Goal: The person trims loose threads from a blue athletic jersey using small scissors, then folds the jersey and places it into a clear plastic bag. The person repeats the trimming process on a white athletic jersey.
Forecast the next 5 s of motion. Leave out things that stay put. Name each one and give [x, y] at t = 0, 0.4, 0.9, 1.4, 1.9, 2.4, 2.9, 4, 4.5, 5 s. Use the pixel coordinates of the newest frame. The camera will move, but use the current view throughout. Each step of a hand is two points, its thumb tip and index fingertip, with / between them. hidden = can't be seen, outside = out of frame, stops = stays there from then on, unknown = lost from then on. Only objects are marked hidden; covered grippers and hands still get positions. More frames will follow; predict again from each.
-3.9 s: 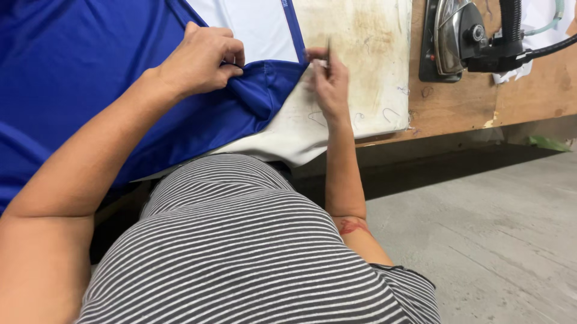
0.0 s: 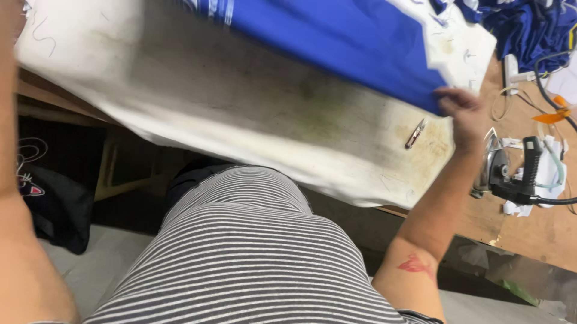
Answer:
blue athletic jersey: [334, 36] [279, 69] [274, 65] [259, 62] [263, 61] [266, 40] [274, 46] [273, 58] [265, 61] [268, 62]
left hand: [113, 20]/[104, 0] [100, 74]/[95, 57] [129, 69]/[105, 69] [124, 75]/[106, 78] [146, 85]/[123, 83] [142, 74]/[115, 82] [170, 53]/[156, 43] [125, 75]/[108, 74] outside unknown
right hand: [441, 103]/[440, 91] [389, 136]/[390, 125] [395, 127]/[394, 121] [388, 103]/[393, 99] [242, 22]/outside [229, 80]/[209, 70] [373, 104]/[382, 95] [381, 124]/[393, 111] [403, 49]/[406, 40] [419, 61]/[420, 59]

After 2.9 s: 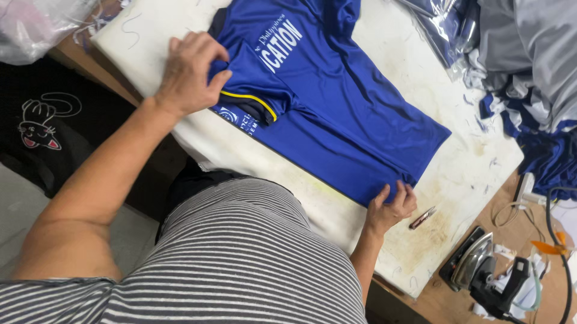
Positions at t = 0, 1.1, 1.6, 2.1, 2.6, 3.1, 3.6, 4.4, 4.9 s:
blue athletic jersey: [325, 103] [318, 106] [309, 104] [311, 102] [304, 137] [301, 136] [313, 140] [304, 141] [304, 139]
small thread scissors: [422, 218] [422, 218] [422, 218] [422, 218] [422, 218] [422, 218] [422, 218] [424, 219] [355, 156]
left hand: [234, 80]/[226, 68] [185, 76]/[170, 71] outside unknown
right hand: [389, 180]/[400, 175] [388, 194]/[403, 186] [432, 137]/[438, 130] [442, 156]/[444, 155] [391, 172]/[393, 166] [303, 166]/[314, 154] [281, 147]/[291, 139] [421, 216]/[438, 230] [364, 171]/[361, 168]

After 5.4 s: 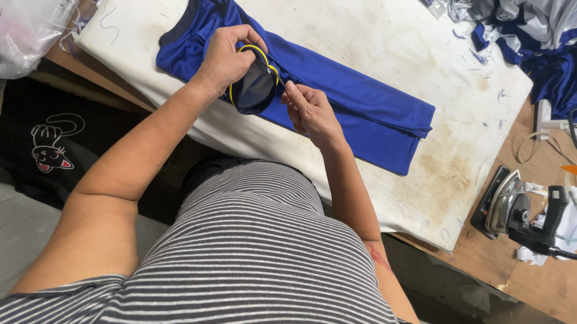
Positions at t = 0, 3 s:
small thread scissors: [283, 83] [439, 169]
left hand: [253, 54]/[263, 52] [163, 13]/[160, 3]
right hand: [290, 82]/[286, 103] [430, 94]/[438, 93]

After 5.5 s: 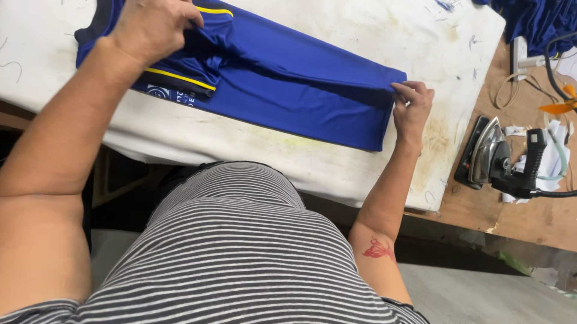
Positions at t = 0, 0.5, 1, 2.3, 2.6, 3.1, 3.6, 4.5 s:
blue athletic jersey: [248, 72] [261, 64] [258, 69] [246, 62] [238, 62] [234, 58] [240, 63] [224, 51]
right hand: [393, 98]/[391, 88] [401, 70]/[411, 81] [386, 87]/[400, 97] [312, 26]/[318, 21] [296, 55]/[280, 52] [287, 69]/[282, 67] [289, 35]/[296, 31] [349, 49]/[343, 36]

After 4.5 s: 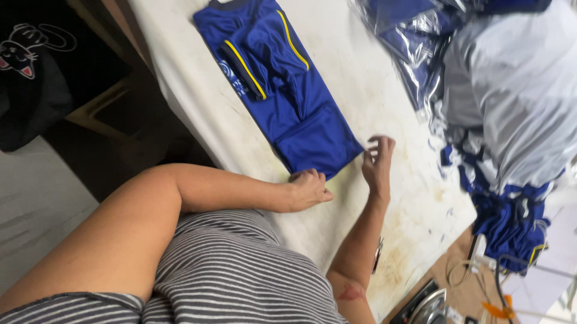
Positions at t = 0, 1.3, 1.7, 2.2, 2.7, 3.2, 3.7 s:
blue athletic jersey: [281, 90] [326, 36] [301, 95] [303, 96] [305, 93] [304, 102] [313, 151]
left hand: [312, 192]/[318, 186] [260, 37]/[278, 34] [238, 100]/[244, 97] [252, 99]/[245, 93] [287, 130]/[303, 112] [289, 141]/[311, 119] [302, 162]/[321, 140]
right hand: [364, 152]/[365, 141] [362, 96]/[378, 87] [299, 169]/[306, 166] [304, 147]/[306, 157] [315, 106]/[326, 93] [345, 98]/[350, 107] [333, 180]/[341, 181]

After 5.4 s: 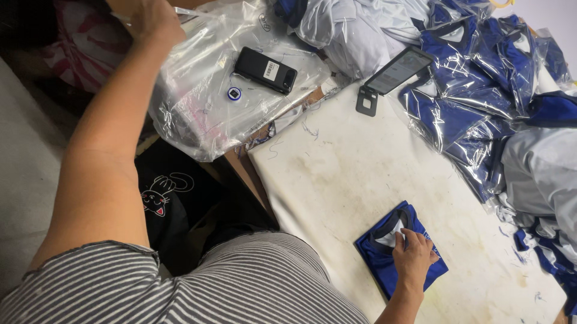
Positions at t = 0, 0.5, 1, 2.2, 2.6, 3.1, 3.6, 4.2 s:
blue athletic jersey: [399, 250] [399, 253] [433, 315] [433, 315] [433, 315] [433, 315] [433, 315] [428, 293]
clear plastic bag: [212, 72] [225, 70] [251, 65] [350, 188] [378, 190] [385, 177] [394, 172] [400, 183]
right hand: [397, 235]/[402, 232] [392, 237]/[394, 236] [376, 192]/[417, 165] [435, 306]/[447, 298] [402, 242]/[406, 227] [398, 207]/[399, 199] [437, 245]/[449, 246] [419, 234]/[427, 233]

